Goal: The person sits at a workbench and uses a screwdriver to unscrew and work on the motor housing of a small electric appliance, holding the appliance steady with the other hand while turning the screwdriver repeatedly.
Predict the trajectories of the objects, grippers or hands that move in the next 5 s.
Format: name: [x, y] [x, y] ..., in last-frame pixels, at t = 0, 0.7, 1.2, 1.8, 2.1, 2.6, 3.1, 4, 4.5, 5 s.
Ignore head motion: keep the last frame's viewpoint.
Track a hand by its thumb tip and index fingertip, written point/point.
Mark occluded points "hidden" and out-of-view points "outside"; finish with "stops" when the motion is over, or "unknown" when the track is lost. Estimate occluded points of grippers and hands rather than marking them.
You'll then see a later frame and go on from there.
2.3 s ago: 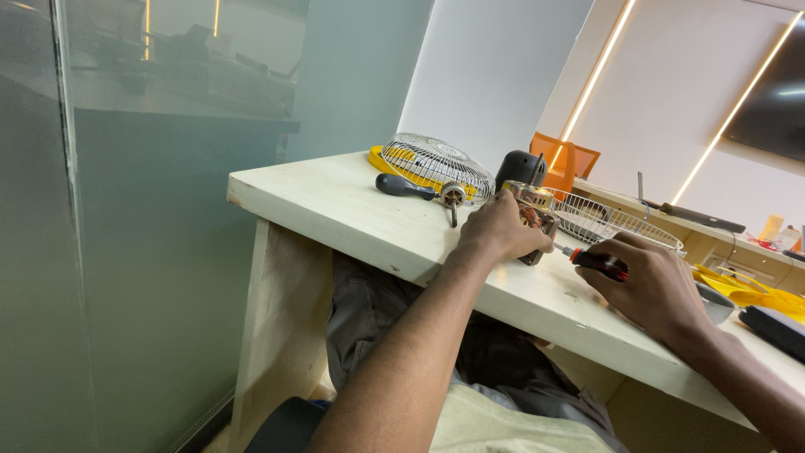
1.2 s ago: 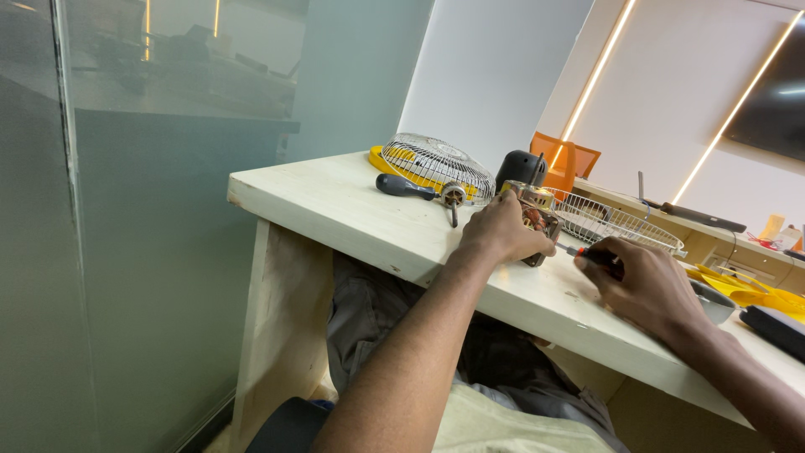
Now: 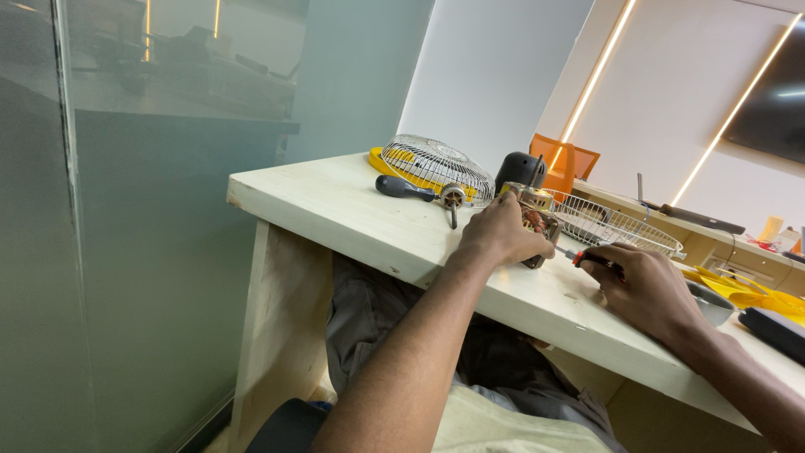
red and black screwdriver: [581, 258] [596, 254] [596, 251] [654, 219] [652, 223] [652, 225] [649, 226] [649, 227] [654, 223] [658, 226]
copper-wound motor stator: [537, 235] [529, 232] [540, 230] [563, 257] [562, 257] [563, 258] [563, 258] [565, 254] [576, 240] [568, 244]
left hand: [546, 257]/[504, 196] [543, 249]/[508, 211] [559, 239]/[509, 189] [574, 250]/[572, 238] [578, 249]/[571, 238] [581, 253]/[564, 233] [582, 254]/[565, 230] [592, 266]/[567, 230] [596, 267]/[581, 212] [587, 248]/[543, 202]
right hand: [585, 270]/[587, 258] [593, 272]/[602, 262] [591, 266]/[600, 260] [633, 224]/[648, 235] [635, 226]/[631, 230] [633, 225]/[629, 225] [633, 226]/[624, 223] [636, 225]/[630, 221] [639, 223]/[639, 218] [641, 226]/[642, 221]

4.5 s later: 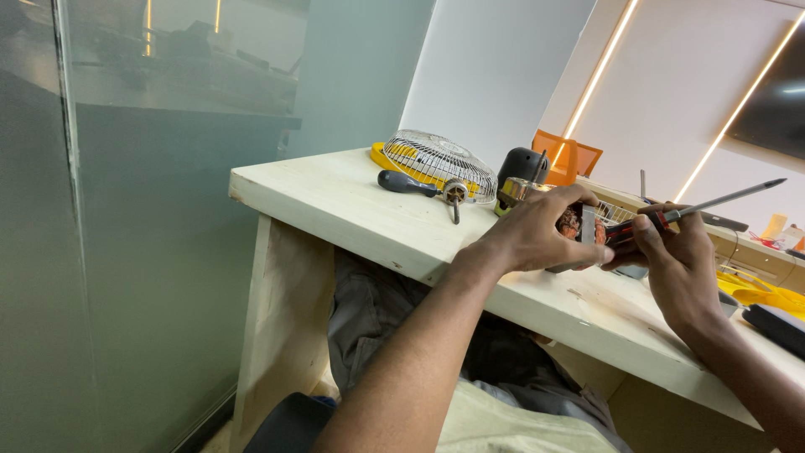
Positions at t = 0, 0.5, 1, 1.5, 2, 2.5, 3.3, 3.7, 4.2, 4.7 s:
red and black screwdriver: [659, 219] [663, 222] [664, 222] [652, 225] [651, 226] [656, 225] [680, 225] [676, 223] [665, 227] [675, 222]
copper-wound motor stator: [580, 235] [572, 239] [565, 249] [565, 248] [565, 249] [565, 249] [563, 248] [553, 238] stops
left hand: [600, 263]/[586, 208] [591, 244]/[547, 197] [581, 274]/[555, 223] [577, 272]/[558, 213] [578, 273]/[555, 218] [579, 274]/[559, 227] [577, 269]/[539, 210] [569, 252]/[540, 199] stops
right hand: [644, 219]/[644, 214] [647, 221]/[648, 216] [647, 220]/[646, 219] [635, 222]/[627, 222] [636, 223]/[632, 222] [641, 224]/[638, 223] [671, 216]/[673, 211] [668, 213]/[674, 211] [663, 216]/[658, 217] [672, 211]/[675, 210]

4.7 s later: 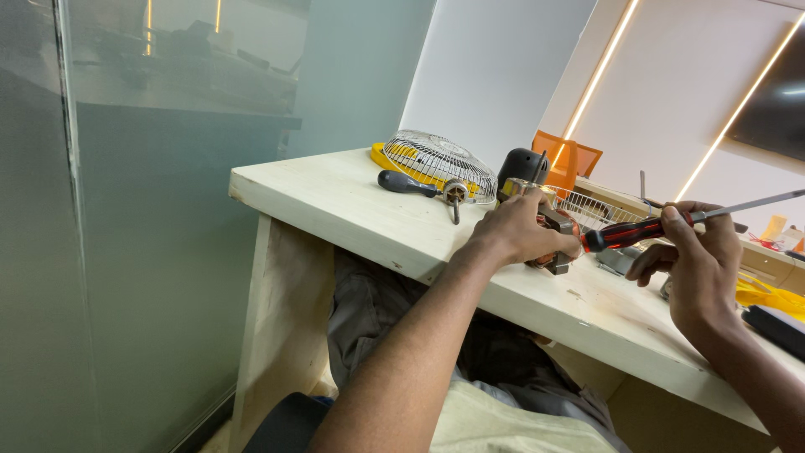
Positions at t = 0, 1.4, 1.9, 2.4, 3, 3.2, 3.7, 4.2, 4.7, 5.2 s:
red and black screwdriver: [674, 223] [686, 217] [664, 201] [665, 215] [680, 218] [666, 218] [664, 221] [661, 217] [655, 204] [635, 215]
left hand: [572, 259]/[543, 194] [582, 269]/[546, 204] [575, 262]/[528, 195] [575, 263]/[525, 192] [573, 266]/[529, 196] [572, 266]/[530, 195] [573, 264]/[530, 196] [573, 266]/[530, 196] [577, 267]/[549, 205] [578, 258]/[532, 198]
right hand: [672, 212]/[675, 211] [693, 202]/[695, 209] [642, 198]/[635, 203] [621, 200]/[609, 205] [642, 197]/[624, 217] [629, 200]/[613, 228] [626, 199]/[613, 213] [616, 199]/[603, 220] [625, 200]/[613, 230] [606, 219]/[594, 212]

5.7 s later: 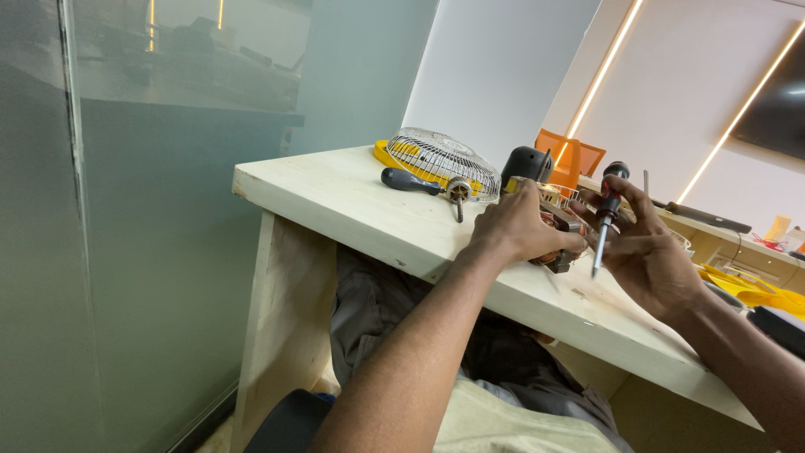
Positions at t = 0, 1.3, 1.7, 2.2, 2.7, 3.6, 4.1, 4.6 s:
red and black screwdriver: [608, 211] [593, 209] [587, 215] [590, 210] [587, 213] [583, 221] stops
left hand: [578, 251]/[533, 199] [573, 250]/[533, 204] [574, 250]/[534, 207] [570, 250]/[536, 206] [572, 247]/[531, 195] [571, 244]/[528, 197] [577, 247]/[524, 194] [572, 240]/[514, 191]
right hand: [605, 246]/[608, 174] [596, 214]/[591, 215] [590, 221]/[586, 216] [598, 216]/[587, 219] [597, 216]/[589, 227] [587, 225]/[592, 229] [586, 226]/[595, 224] [586, 226]/[597, 220]

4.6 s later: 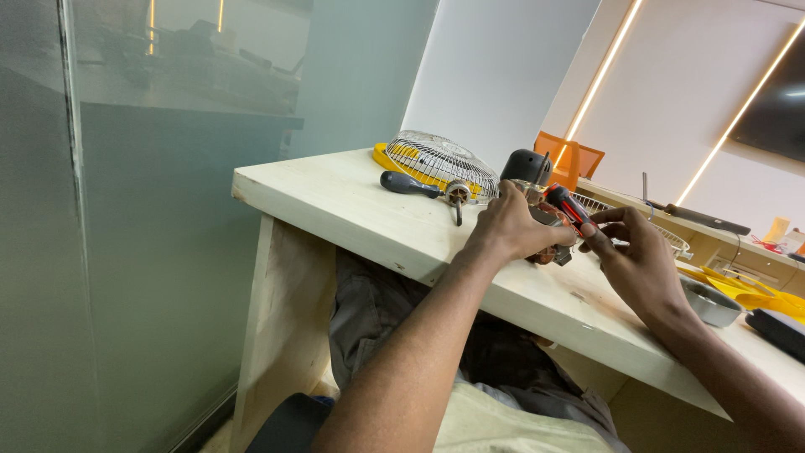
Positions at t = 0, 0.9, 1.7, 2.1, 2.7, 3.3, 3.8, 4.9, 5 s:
left hand: [571, 243]/[513, 194] [565, 256]/[538, 236] [557, 252]/[517, 209] [552, 254]/[514, 198] [557, 264]/[531, 205] [559, 264]/[535, 203] [561, 257]/[524, 207] [559, 250]/[516, 213] [558, 251]/[517, 211]
right hand: [585, 229]/[596, 223] [590, 226]/[593, 221] [593, 227]/[593, 220] [583, 229]/[584, 223] [590, 228]/[596, 223] [588, 230]/[595, 232] [592, 229]/[596, 236] [594, 216]/[595, 221] [581, 232]/[586, 223]

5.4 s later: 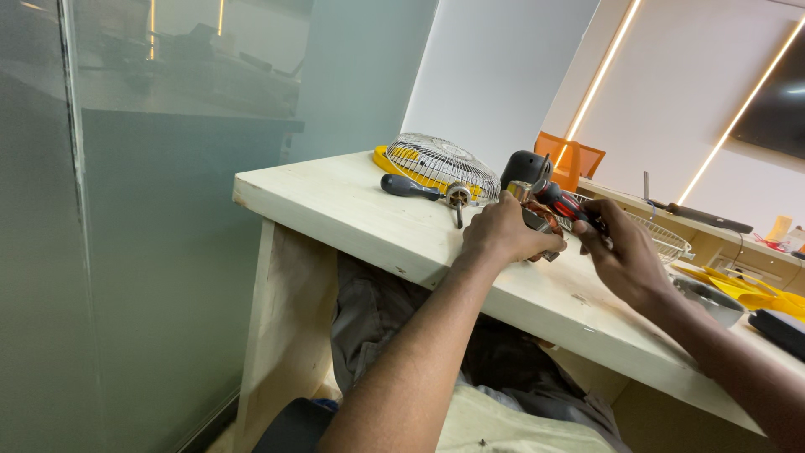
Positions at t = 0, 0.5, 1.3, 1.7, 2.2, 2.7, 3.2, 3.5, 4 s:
red and black screwdriver: [575, 211] [579, 213] [581, 214] [582, 220] [580, 231] [576, 229] [576, 223] [585, 211] [580, 218]
right hand: [577, 223]/[582, 214] [580, 227]/[591, 208] [584, 226]/[594, 218] [589, 227]/[591, 228] [584, 236]/[583, 235] [581, 238]/[582, 235] [583, 231]/[586, 224] [594, 221]/[597, 214] [583, 229]/[587, 215]

